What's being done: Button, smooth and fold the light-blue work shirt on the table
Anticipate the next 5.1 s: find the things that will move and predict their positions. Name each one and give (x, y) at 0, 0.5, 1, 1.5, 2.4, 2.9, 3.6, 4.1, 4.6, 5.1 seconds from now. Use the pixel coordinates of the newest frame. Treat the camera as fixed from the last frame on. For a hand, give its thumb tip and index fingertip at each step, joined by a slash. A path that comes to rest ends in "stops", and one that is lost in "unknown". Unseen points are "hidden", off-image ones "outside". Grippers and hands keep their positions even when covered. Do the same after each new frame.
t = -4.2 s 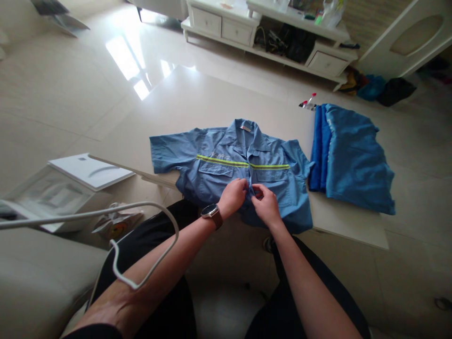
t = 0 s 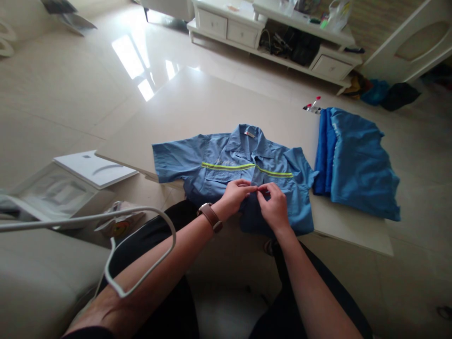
light-blue work shirt: (252, 193) (253, 193) (252, 194) (252, 195) (247, 202) (245, 204) (247, 205) (249, 206) stops
left hand: (259, 189)/(252, 185) (259, 188)/(250, 184) (261, 192)/(252, 184) (245, 199)/(252, 190) (241, 196)/(246, 201) (246, 191)/(251, 188) (247, 188)/(252, 188) (249, 189)/(255, 190) (257, 190)/(257, 193) (252, 188)/(253, 189)
right hand: (259, 191)/(257, 193) (259, 190)/(258, 194) (260, 188)/(261, 191) (256, 195)/(258, 199) (251, 196)/(249, 189) (252, 195)/(247, 192) (261, 193)/(252, 192) (258, 192)/(259, 187) stops

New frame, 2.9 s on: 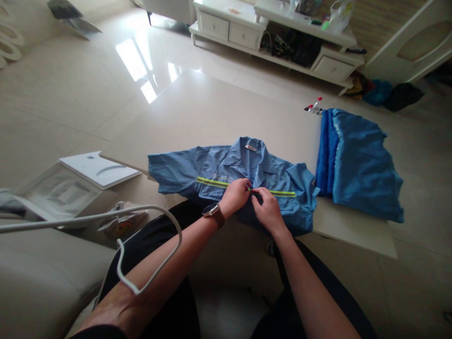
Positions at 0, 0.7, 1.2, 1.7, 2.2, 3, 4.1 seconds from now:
left hand: (248, 192)/(253, 189) (248, 189)/(254, 189) (251, 189)/(256, 191) (259, 191)/(259, 194) (254, 189)/(254, 190) (258, 190)/(256, 179) (252, 191)/(257, 190)
right hand: (254, 196)/(248, 192) (262, 194)/(254, 192) (260, 192)/(261, 188) (261, 194)/(262, 188) (259, 191)/(262, 189) (261, 187)/(262, 190) (257, 188)/(259, 192)

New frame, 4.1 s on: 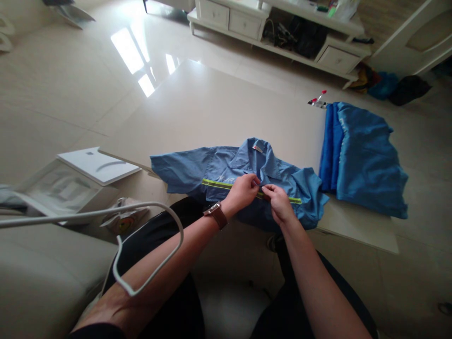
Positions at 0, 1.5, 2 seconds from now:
light-blue work shirt: (256, 206) (244, 179) (246, 153)
left hand: (255, 187)/(260, 186) (237, 146)/(235, 134) (239, 111)/(238, 101)
right hand: (260, 184)/(262, 188) (267, 162)/(270, 152) (266, 123)/(269, 116)

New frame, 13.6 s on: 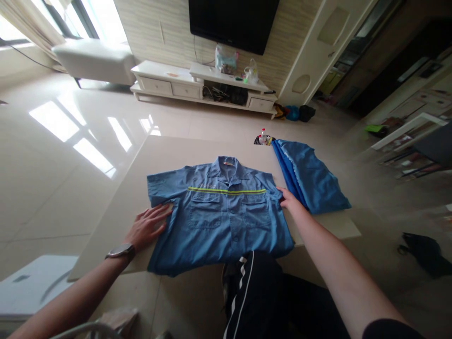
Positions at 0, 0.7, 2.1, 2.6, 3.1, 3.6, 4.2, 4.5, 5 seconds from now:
light-blue work shirt: (226, 215) (224, 216) (220, 217) (228, 217) (227, 210) (224, 195) (225, 193) (224, 196) (228, 215)
left hand: (165, 223)/(172, 211) (164, 222)/(172, 210) (176, 179)/(175, 178) (203, 212)/(209, 201) (203, 206)/(206, 193) (203, 180)/(206, 170) (184, 200)/(176, 191) (171, 244)/(164, 245) (132, 269)/(139, 248)
right hand: (274, 188)/(274, 189) (259, 207)/(253, 194) (262, 234)/(255, 218) (263, 233)/(255, 218) (259, 218)/(252, 208) (251, 192)/(246, 185) (272, 218)/(265, 208) (292, 249)/(276, 236) (315, 251)/(306, 248)

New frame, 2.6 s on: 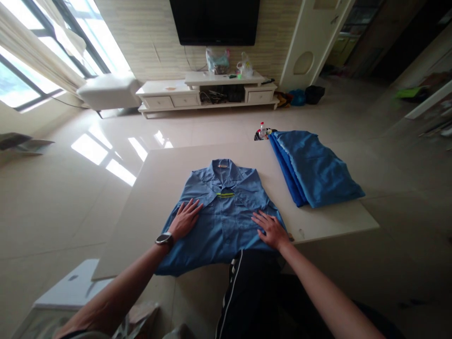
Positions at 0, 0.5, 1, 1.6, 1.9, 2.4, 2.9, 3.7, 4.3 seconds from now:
light-blue work shirt: (225, 218) (223, 211) (221, 197) (220, 195) (220, 198) (214, 217) (209, 219) (212, 209) (222, 218)
left hand: (197, 216)/(203, 205) (198, 210)/(201, 197) (198, 185)/(200, 175) (180, 206)/(173, 198) (171, 247)/(166, 248) (121, 273)/(132, 254) (107, 225)/(112, 216) (158, 234)/(158, 228) unknown
right hand: (259, 231)/(250, 217) (254, 217)/(247, 207) (247, 191)/(241, 184) (267, 215)/(259, 205) (292, 246)/(275, 234) (304, 249)/(296, 246) (281, 189)/(283, 189) (258, 218)/(263, 219) (275, 225)/(281, 223)

